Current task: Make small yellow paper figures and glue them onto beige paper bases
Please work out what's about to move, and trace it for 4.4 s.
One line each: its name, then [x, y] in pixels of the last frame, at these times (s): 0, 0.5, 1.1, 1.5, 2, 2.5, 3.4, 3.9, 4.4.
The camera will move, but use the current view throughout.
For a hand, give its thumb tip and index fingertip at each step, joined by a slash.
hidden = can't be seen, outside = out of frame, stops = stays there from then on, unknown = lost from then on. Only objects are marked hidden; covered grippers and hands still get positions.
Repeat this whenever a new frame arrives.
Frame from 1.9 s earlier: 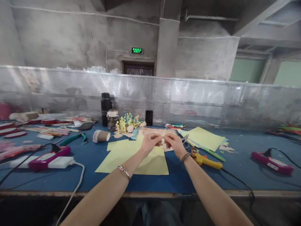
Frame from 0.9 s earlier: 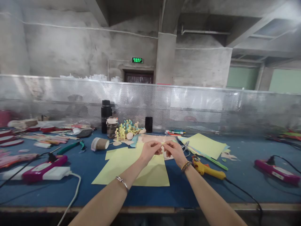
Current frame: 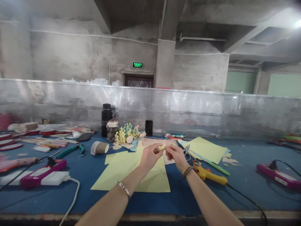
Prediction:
small folded yellow paper strip: [162, 148] [163, 148] [164, 149] [163, 149] [163, 149] [161, 155] [162, 153] stops
left hand: [162, 150]/[163, 146] [163, 151]/[163, 145] [163, 149]/[163, 150] [162, 148]/[162, 151] [162, 149]/[162, 152] [163, 153]/[162, 156] [163, 151]/[161, 152] stops
right hand: [166, 147]/[167, 153] [165, 147]/[166, 153] [165, 149]/[165, 152] [165, 148]/[166, 154] [164, 149]/[165, 153] stops

